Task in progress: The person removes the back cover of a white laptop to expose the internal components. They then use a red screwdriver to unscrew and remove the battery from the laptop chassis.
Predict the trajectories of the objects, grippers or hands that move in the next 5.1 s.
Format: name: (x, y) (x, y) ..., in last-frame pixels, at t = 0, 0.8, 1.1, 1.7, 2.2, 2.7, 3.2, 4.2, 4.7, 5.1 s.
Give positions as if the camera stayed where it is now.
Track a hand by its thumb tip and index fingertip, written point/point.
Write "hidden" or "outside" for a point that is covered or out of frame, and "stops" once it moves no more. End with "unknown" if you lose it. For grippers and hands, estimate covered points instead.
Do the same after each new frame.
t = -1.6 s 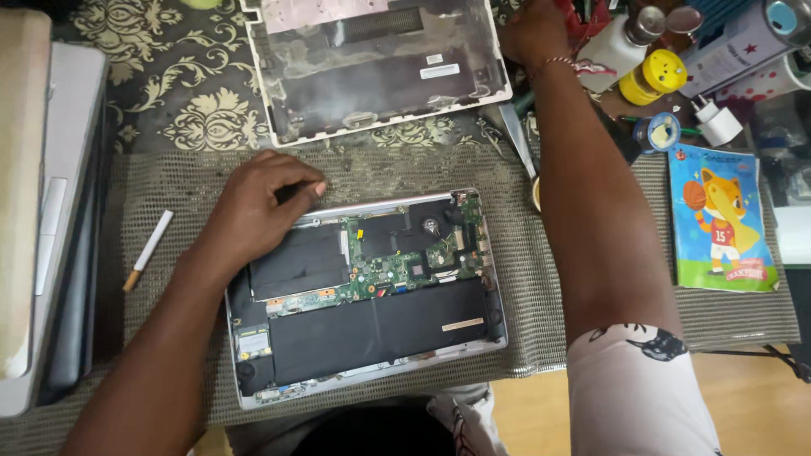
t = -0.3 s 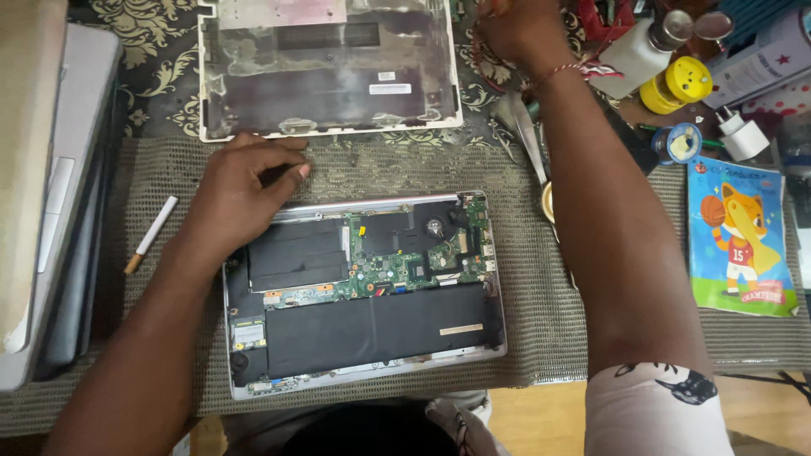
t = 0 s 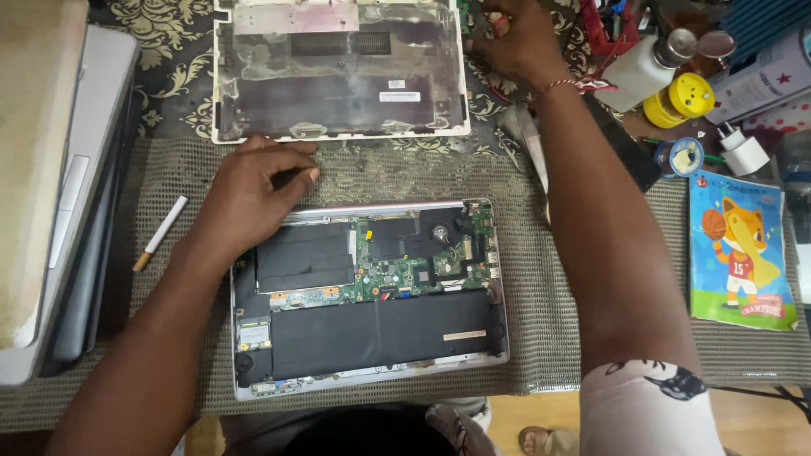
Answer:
red screwdriver: (499, 25) outside (547, 0) (561, 101) (558, 106) (568, 87) (559, 94) (571, 100) (538, 54) (436, 125)
small clear plastic box of parts: hidden hidden hidden hidden hidden hidden (535, 33) (553, 18) (472, 57) (388, 158)
left hand: (313, 174)/(317, 169) (309, 172)/(318, 167) (316, 174)/(321, 166) (318, 174)/(323, 167) (312, 174)/(319, 173) (330, 176)/(335, 179) (493, 125)/(502, 127) (514, 81)/(528, 84) (380, 83)/(375, 98) (299, 163)/(309, 166)
right hand: (471, 42)/(485, 12) (501, 3)/(512, 3) (544, 20)/(553, 22) (544, 35)/(553, 33) (560, 27)/(565, 19) (582, 8)/(588, 23) (548, 39)/(549, 25) (587, 20)/(591, 22) (509, 65)/(501, 43) (421, 147)/(411, 134)

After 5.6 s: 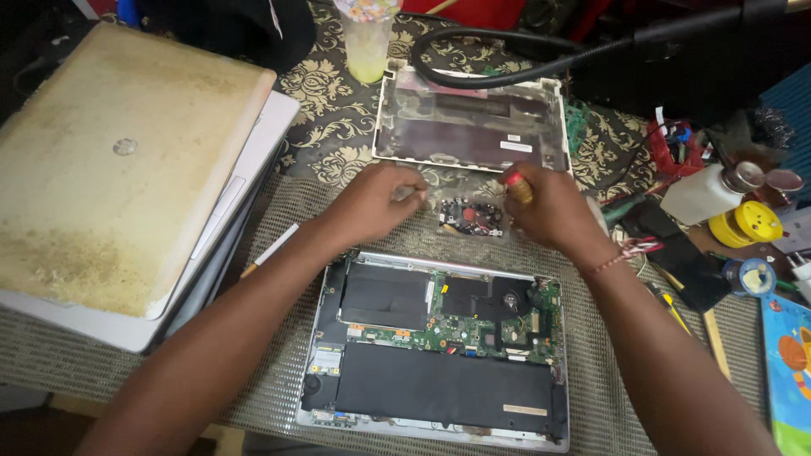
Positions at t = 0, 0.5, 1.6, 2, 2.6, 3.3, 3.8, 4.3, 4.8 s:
red screwdriver: (522, 194) (645, 215) (678, 370) (671, 407) (659, 420) (628, 445) (631, 437) (647, 443) (648, 438)
left hand: (418, 201)/(421, 204) (458, 196)/(451, 208) (357, 256)/(369, 243) (357, 257)/(370, 243) (356, 257)/(370, 241) (356, 258)/(371, 242) (357, 258)/(369, 242) (360, 254)/(369, 245) (356, 249)/(367, 241)
right hand: (504, 207)/(501, 188) (599, 193)/(607, 176) (724, 368)/(738, 308) (693, 410)/(728, 364) (666, 430)/(721, 396) outside/(631, 441) outside/(626, 436) outside/(660, 425) outside/(683, 429)

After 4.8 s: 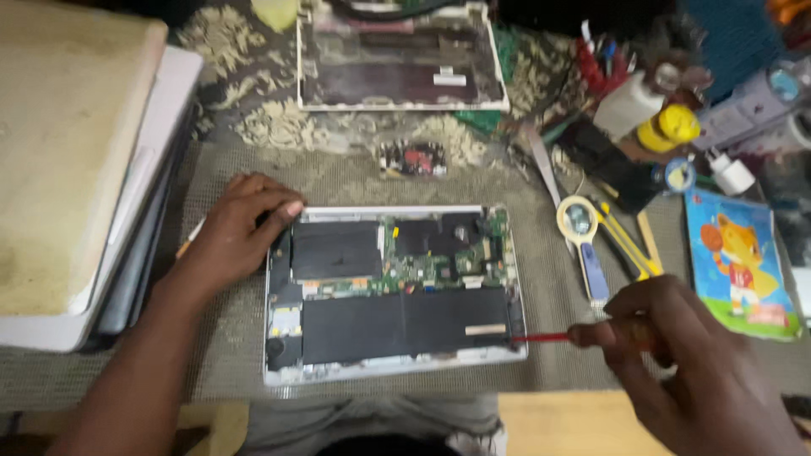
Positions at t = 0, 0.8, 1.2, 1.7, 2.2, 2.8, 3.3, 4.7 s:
red screwdriver: (589, 334) (578, 356) (581, 363) (588, 373) (594, 349) (584, 366) (589, 344) (610, 354)
left hand: (296, 212)/(308, 203) (298, 205)/(301, 209) (299, 202)/(299, 211) (299, 201)/(302, 205) (296, 223)/(302, 190) (313, 401)/(270, 306) (302, 406)/(260, 294) (475, 395)/(481, 348)
right hand: (613, 347)/(617, 320) (597, 354)/(587, 346) (601, 366)/(592, 357) (610, 406)/(587, 365) (608, 341)/(625, 314) (606, 375)/(614, 346) (630, 357)/(586, 335) (628, 372)/(658, 323)

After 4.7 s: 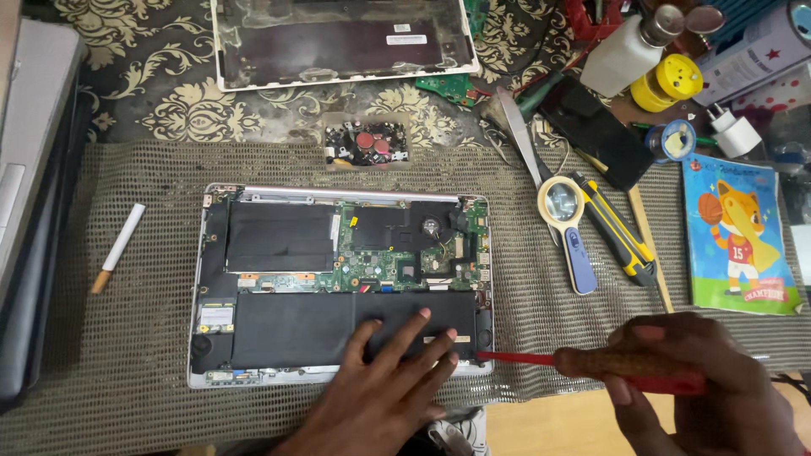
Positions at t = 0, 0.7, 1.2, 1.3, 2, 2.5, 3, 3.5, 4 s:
red screwdriver: (590, 365) (545, 378) (544, 372) (541, 377) (549, 379) (569, 373) (572, 377) (582, 377) (620, 317)
left hand: (444, 411)/(448, 359) (429, 399)/(454, 358) (420, 393)/(452, 359) (419, 393)/(453, 357) (418, 391)/(453, 358) (417, 393)/(452, 359) (417, 393)/(453, 360) (466, 363)/(461, 343) (423, 346)/(412, 320)
right hand: (611, 384)/(646, 331) (581, 399)/(535, 370) (553, 375)/(553, 353) (564, 389)/(529, 367) (573, 395)/(540, 367) (594, 373)/(557, 357) (589, 391)/(568, 353) (592, 389)/(622, 347) (654, 328)/(690, 283)

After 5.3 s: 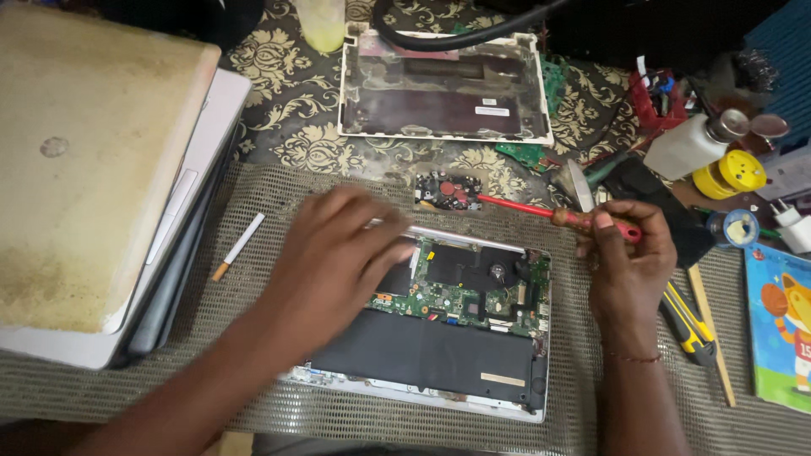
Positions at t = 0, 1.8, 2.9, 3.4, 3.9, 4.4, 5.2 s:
red screwdriver: (564, 218) hidden (560, 301) (560, 301) (560, 301) (584, 298) (542, 315)
opened laptop with exposed internals: (424, 317) (405, 317) stops
left hand: (407, 253)/(412, 227) (308, 361)/(294, 336) (317, 305)/(324, 306) (330, 300)/(324, 299) (338, 309)/(329, 299) (394, 409)/(386, 336) (325, 346)/(284, 272)

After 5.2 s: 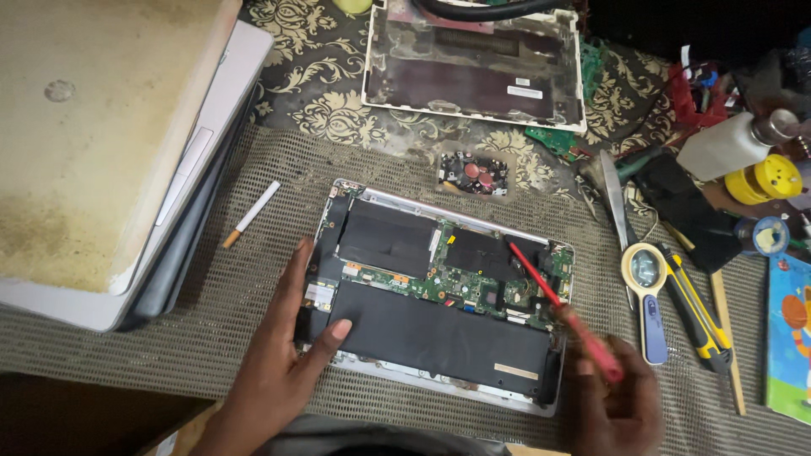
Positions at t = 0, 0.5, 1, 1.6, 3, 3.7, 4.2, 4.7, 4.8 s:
red screwdriver: (564, 310) (589, 294) (566, 351) (541, 416) (473, 382) (464, 390) (488, 376) (466, 380) (467, 379)
left hand: (344, 326)/(303, 246) (335, 332)/(287, 256) (321, 330)/(286, 268) (327, 328)/(315, 278) (327, 327)/(315, 278) (327, 326)/(316, 277) (324, 327)/(313, 278) (432, 393)/(437, 367) (433, 391)/(443, 367)
right hand: (584, 364)/(612, 344) (609, 348)/(622, 331) unknown

